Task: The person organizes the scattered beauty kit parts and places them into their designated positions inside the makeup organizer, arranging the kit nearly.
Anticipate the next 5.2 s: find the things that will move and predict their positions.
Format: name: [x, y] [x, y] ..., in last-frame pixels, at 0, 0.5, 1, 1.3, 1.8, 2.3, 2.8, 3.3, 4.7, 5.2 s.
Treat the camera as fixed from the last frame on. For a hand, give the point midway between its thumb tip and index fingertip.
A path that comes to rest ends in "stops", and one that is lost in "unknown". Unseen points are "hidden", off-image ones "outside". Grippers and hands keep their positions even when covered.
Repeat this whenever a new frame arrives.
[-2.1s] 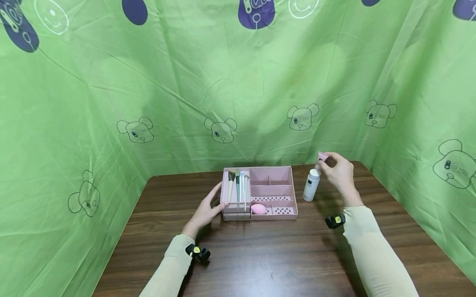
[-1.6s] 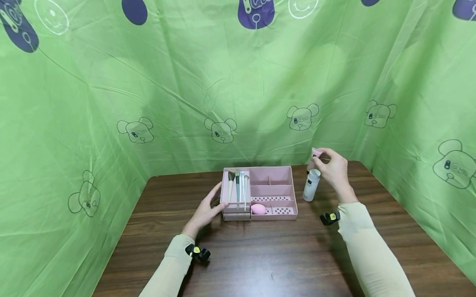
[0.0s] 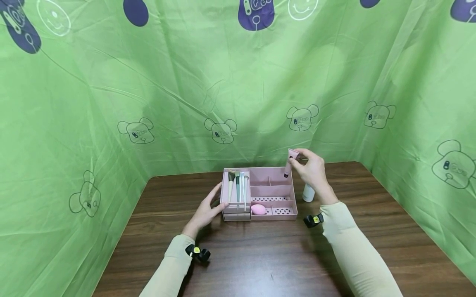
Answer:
small pink cosmetic tube: [290, 163] [282, 164] [275, 166] [272, 169] [269, 172] [269, 175] stops
right hand: [292, 155] [284, 156] [276, 159] [274, 161] [270, 165] [269, 168] [268, 170] [267, 172] [270, 174] [276, 170]

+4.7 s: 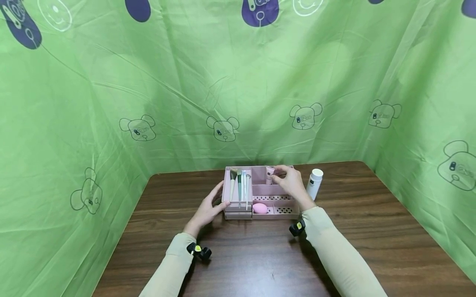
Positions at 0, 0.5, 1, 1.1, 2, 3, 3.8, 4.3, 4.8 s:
right hand: [272, 173] [279, 169] [287, 166] [289, 166] [301, 162] [312, 162] [316, 165] [316, 169] [315, 173]

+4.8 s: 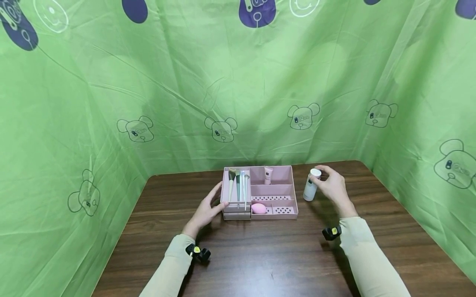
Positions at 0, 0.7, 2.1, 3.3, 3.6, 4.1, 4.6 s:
white cosmetic bottle: [311, 185] [310, 185] [310, 177] [301, 168] [298, 169] [292, 168] [288, 169]
right hand: [314, 172] [314, 175] [312, 165] [303, 156] [301, 156] [295, 156] [290, 158]

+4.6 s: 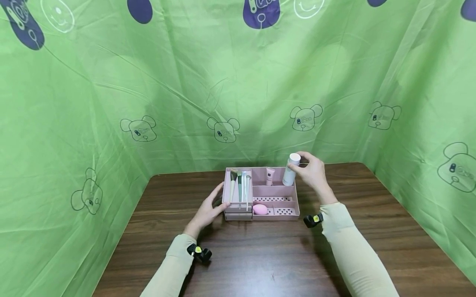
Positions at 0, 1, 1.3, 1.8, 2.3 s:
right hand: [293, 159] [289, 166] [288, 167] stops

